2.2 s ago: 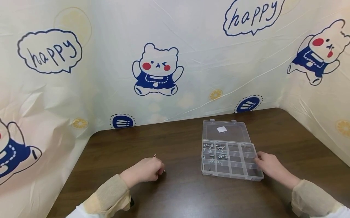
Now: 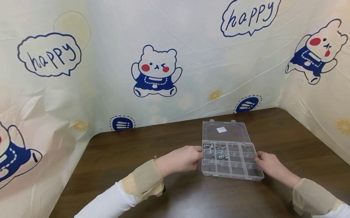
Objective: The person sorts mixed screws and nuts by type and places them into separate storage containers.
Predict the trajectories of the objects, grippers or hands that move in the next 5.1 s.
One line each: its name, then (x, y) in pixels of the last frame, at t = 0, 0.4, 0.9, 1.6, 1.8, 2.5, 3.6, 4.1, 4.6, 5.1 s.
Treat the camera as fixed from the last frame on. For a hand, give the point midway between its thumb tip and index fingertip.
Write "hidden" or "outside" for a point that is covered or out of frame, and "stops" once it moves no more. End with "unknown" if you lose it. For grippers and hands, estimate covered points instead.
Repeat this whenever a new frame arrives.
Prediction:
small silver hex nut: (202, 156) (213, 152) (221, 151) hidden hidden hidden hidden hidden hidden hidden
small silver hex nut: hidden hidden hidden hidden hidden (158, 168) (159, 167) (167, 157) (183, 151) (203, 149)
left hand: (190, 162) (203, 156) (214, 153) (204, 151) (195, 152) (167, 157) (151, 168) (158, 160) (174, 154) (196, 151)

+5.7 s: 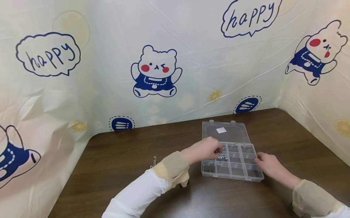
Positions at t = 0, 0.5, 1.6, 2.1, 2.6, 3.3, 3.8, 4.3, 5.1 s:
small silver hex nut: hidden hidden (158, 164) (159, 163) (161, 163) (175, 155) (198, 150) (216, 152) hidden
left hand: (214, 154) (210, 152) (160, 159) (154, 163) (153, 166) (167, 158) (190, 153) (209, 155) (208, 153)

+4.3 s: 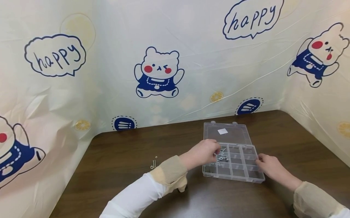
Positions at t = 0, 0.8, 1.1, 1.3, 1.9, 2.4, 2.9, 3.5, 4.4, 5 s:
small silver hex nut: (156, 157) (156, 157) hidden hidden hidden (157, 155) (159, 156) (167, 152) (206, 147) (223, 149)
left hand: (210, 155) (209, 154) (192, 153) (183, 152) (163, 152) (153, 155) (152, 158) (161, 155) (199, 151) (217, 154)

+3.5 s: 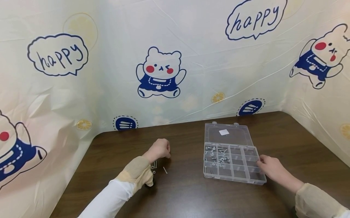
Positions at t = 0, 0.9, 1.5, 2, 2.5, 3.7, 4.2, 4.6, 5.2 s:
small silver hex nut: (168, 152) (207, 148) (225, 150) hidden hidden hidden hidden hidden hidden
small silver hex nut: (154, 173) (154, 173) (154, 173) hidden hidden hidden (155, 171) (156, 170) (170, 163)
left hand: (162, 155) (201, 152) (218, 155) (215, 158) (197, 161) (152, 168) (149, 170) (148, 173) (162, 166)

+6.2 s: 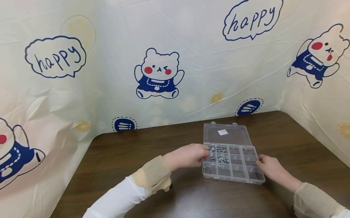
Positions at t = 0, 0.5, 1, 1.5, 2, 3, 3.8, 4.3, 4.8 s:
small silver hex nut: (207, 156) (218, 155) (223, 156) hidden hidden hidden hidden hidden hidden
small silver hex nut: hidden hidden (152, 168) (152, 168) (152, 168) (152, 168) (153, 167) (156, 164) (167, 156)
left hand: (196, 160) (208, 158) (217, 157) (209, 151) (188, 150) (153, 162) (147, 169) (149, 167) (160, 159)

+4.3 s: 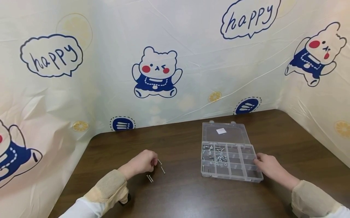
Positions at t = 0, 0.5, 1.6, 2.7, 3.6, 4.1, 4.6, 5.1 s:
small silver hex nut: (155, 163) (165, 155) (211, 152) hidden hidden hidden hidden hidden
left hand: (148, 166) (159, 158) (205, 155) (206, 153) (173, 163) (162, 168) (157, 172) (158, 174)

